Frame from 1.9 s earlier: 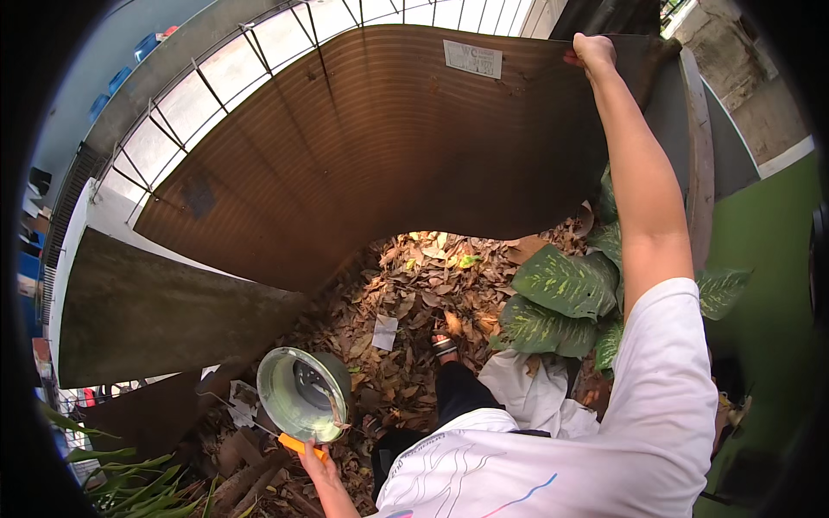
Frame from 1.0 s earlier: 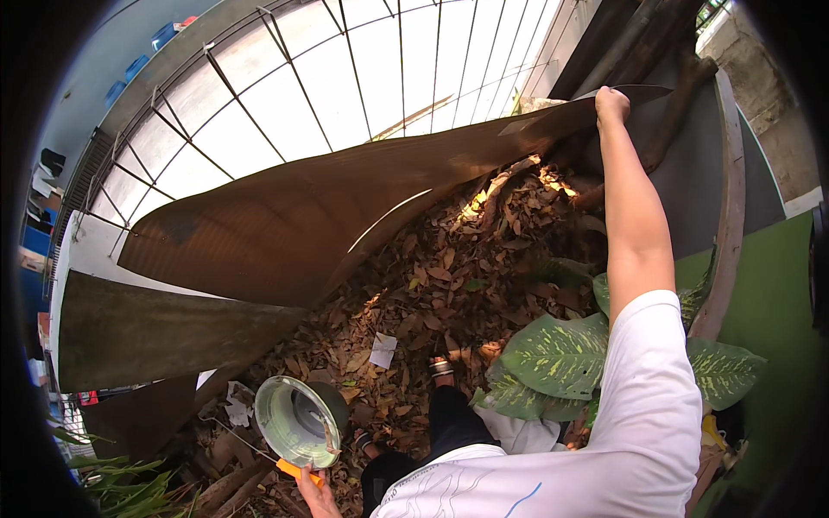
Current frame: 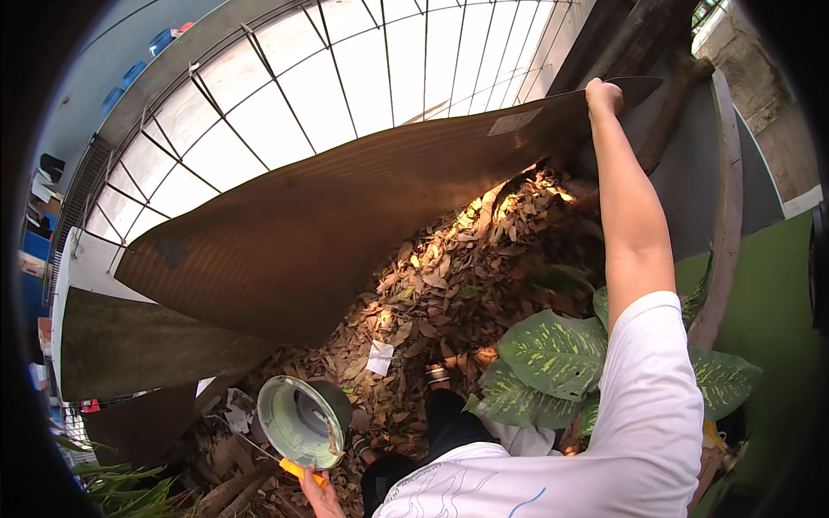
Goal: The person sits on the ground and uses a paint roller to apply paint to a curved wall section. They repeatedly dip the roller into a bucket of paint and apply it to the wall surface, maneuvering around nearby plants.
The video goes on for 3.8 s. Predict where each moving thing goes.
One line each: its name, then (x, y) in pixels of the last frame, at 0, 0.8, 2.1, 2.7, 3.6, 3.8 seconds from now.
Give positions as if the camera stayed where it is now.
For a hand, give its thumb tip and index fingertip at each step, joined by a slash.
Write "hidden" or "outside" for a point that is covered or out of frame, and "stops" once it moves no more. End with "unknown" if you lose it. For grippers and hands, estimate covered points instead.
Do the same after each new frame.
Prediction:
brown corrugated plastic sheet: (337, 218) (308, 230) (255, 242) (272, 282) stops
green paint bucket: (303, 421) (314, 430) (304, 418) (308, 447) (314, 470) (319, 475)
paint roller with yellow handle: (268, 455) (277, 464) (267, 452) (272, 475) (257, 466) (261, 468)
left hand: (309, 464)/(304, 461) (319, 472)/(315, 468) (310, 463)/(301, 458) (314, 487)/(304, 481) (284, 489)/(289, 482) (282, 494)/(289, 484)
right hand: (598, 82)/(600, 91) (542, 86)/(539, 92) (549, 218)/(528, 214) (459, 295)/(454, 292) (269, 500)/(280, 490) (276, 502)/(286, 492)

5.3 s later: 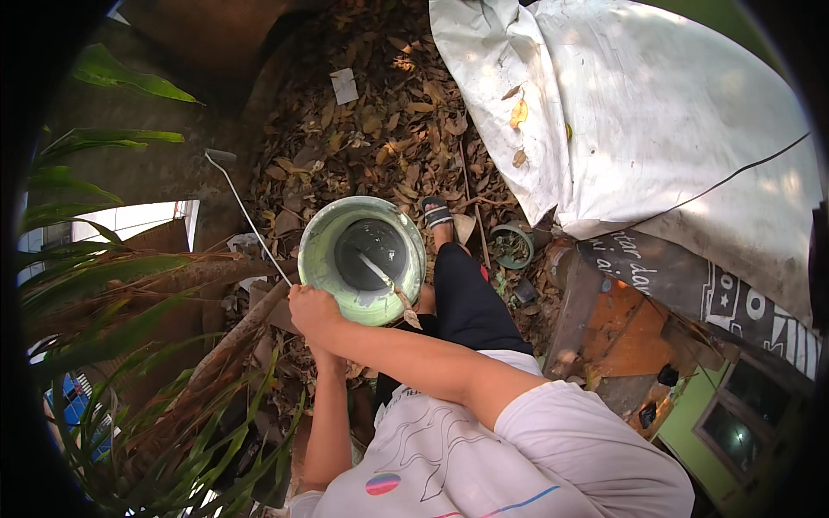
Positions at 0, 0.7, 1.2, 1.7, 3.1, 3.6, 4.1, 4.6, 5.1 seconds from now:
green paint bucket: (363, 260) (358, 279) (370, 261) (360, 256) (373, 154) (370, 131) (371, 128) (361, 141) (361, 141)
paint roller with yellow handle: (269, 256) (279, 268) (294, 222) (408, 142) (416, 109) (422, 119) (432, 127) (409, 123) (399, 119)
left hand: (315, 310)/(313, 296) (332, 314)/(324, 303) (361, 313)/(349, 311) (356, 302)/(344, 300) (382, 173)/(373, 175) (375, 139)/(367, 141) (367, 135)/(357, 139) (377, 156)/(373, 156) (382, 197)/(380, 194)
right hand: (299, 303)/(302, 294) (309, 319)/(312, 306) (310, 265)/(321, 252) (443, 187)/(443, 185) (429, 144)/(434, 134) (441, 150)/(444, 141) (458, 152)/(458, 141) (434, 123)/(437, 117) (420, 115)/(422, 107)

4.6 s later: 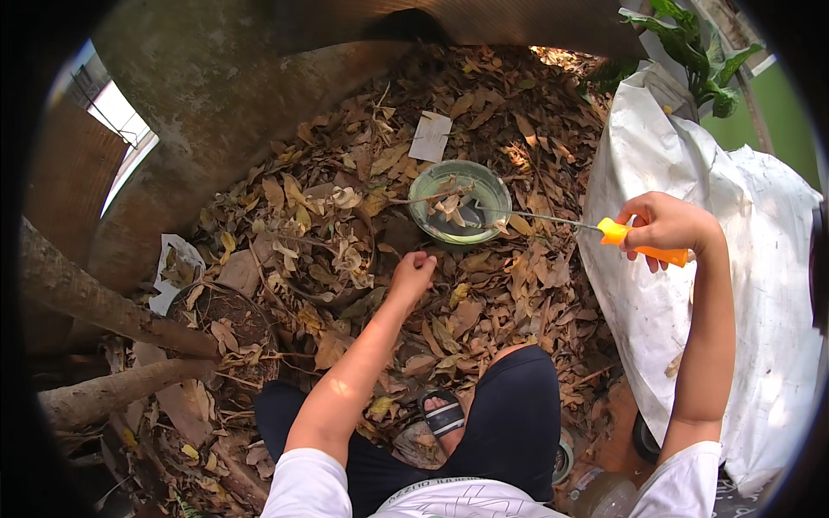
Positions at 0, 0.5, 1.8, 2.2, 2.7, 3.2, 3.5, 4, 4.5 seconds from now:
paint roller with yellow handle: (570, 224) (535, 210) (621, 127) outside hidden hidden hidden hidden hidden
left hand: (435, 258)/(424, 255) (424, 338)/(418, 327) (436, 359)/(430, 345) (433, 364)/(424, 347) (387, 369)/(385, 348) (316, 378)/(314, 364) (303, 374)/(303, 361) (269, 369)/(274, 360) (272, 385)/(274, 375)
right hand: (633, 247)/(626, 239) (588, 221)/(584, 211) (701, 197)/(695, 183) (513, 96)/(510, 58) unknown

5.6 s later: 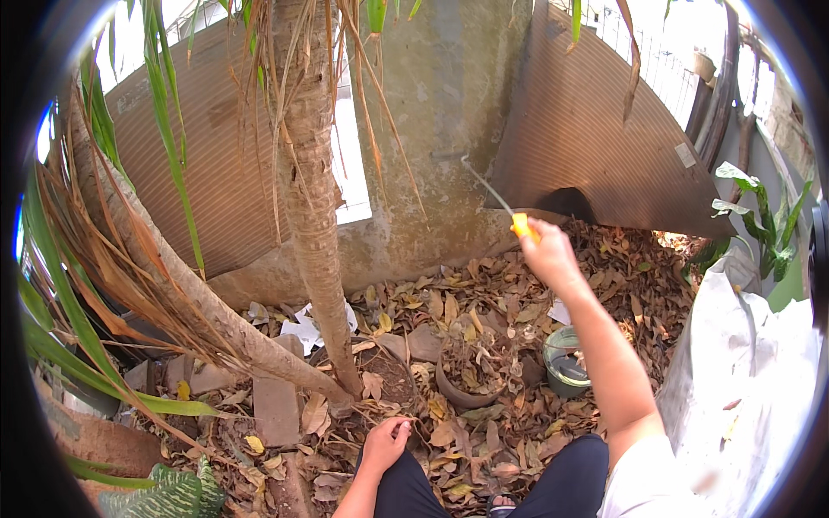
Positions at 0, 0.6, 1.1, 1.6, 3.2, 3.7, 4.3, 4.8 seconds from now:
paint roller with yellow handle: (499, 198) (507, 15) (499, 194) (509, 24) (493, 189) (498, 151) (487, 219) (492, 195)
right hand: (524, 233)/(530, 220) (532, 47)/(532, 45) (519, 243)/(526, 222) (529, 68)/(532, 56) (521, 221)/(525, 210) (516, 200)/(522, 180) (505, 263)/(512, 245) (507, 244)/(513, 223)

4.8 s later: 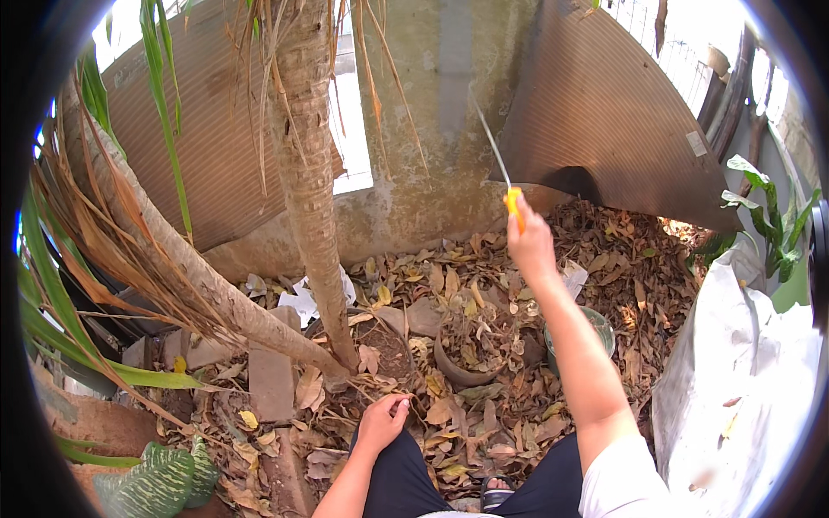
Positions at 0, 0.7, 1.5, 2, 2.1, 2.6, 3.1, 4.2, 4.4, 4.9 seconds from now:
paint roller with yellow handle: (500, 164) (511, 144) (489, 222) (534, 183) (563, 196) (711, 251) (644, 354) (619, 358) (613, 361) (620, 361)
left hand: (406, 402)/(406, 399) (407, 403)/(407, 398) (418, 406)/(416, 402) (524, 423)/(508, 422) (527, 430)/(511, 427) (507, 431)/(498, 419) (503, 426)/(494, 414) (499, 420)/(488, 408) stops
right hand: (514, 216)/(520, 194) (531, 187)/(536, 171) (505, 255)/(509, 243) (561, 239)/(564, 220) (593, 253)/(595, 232) (752, 292)/(751, 277) (686, 362)/(683, 357) (650, 371)/(650, 367) (644, 374)/(643, 371) (643, 381)/(645, 375)

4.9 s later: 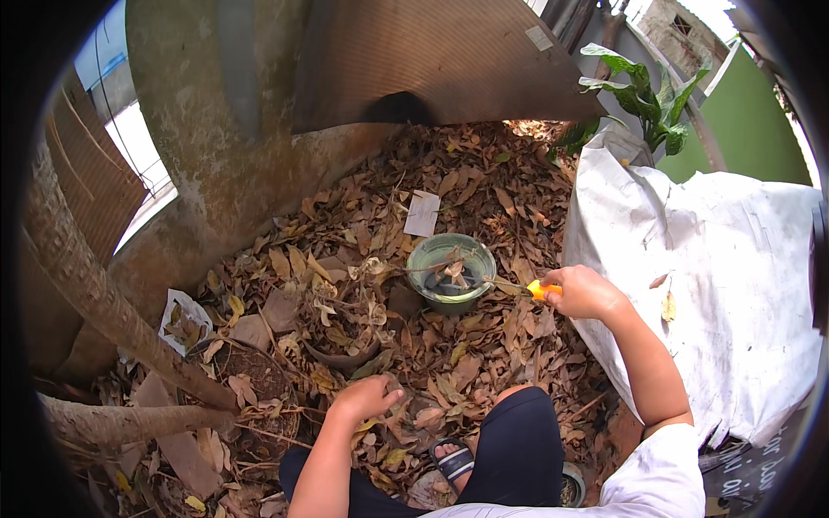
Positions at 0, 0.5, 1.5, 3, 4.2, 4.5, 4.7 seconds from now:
paint roller with yellow handle: (512, 285) (513, 292) (562, 255) outside hidden outside outside
left hand: (402, 393)/(387, 384) (401, 393)/(388, 381) (403, 395)/(391, 388) (88, 407)/(70, 409) unknown
right hand: (550, 298)/(548, 289) (552, 303)/(550, 294) (631, 274)/(622, 267) (325, 65)/(334, 38) outside (216, 21)/outside (216, 23)/outside

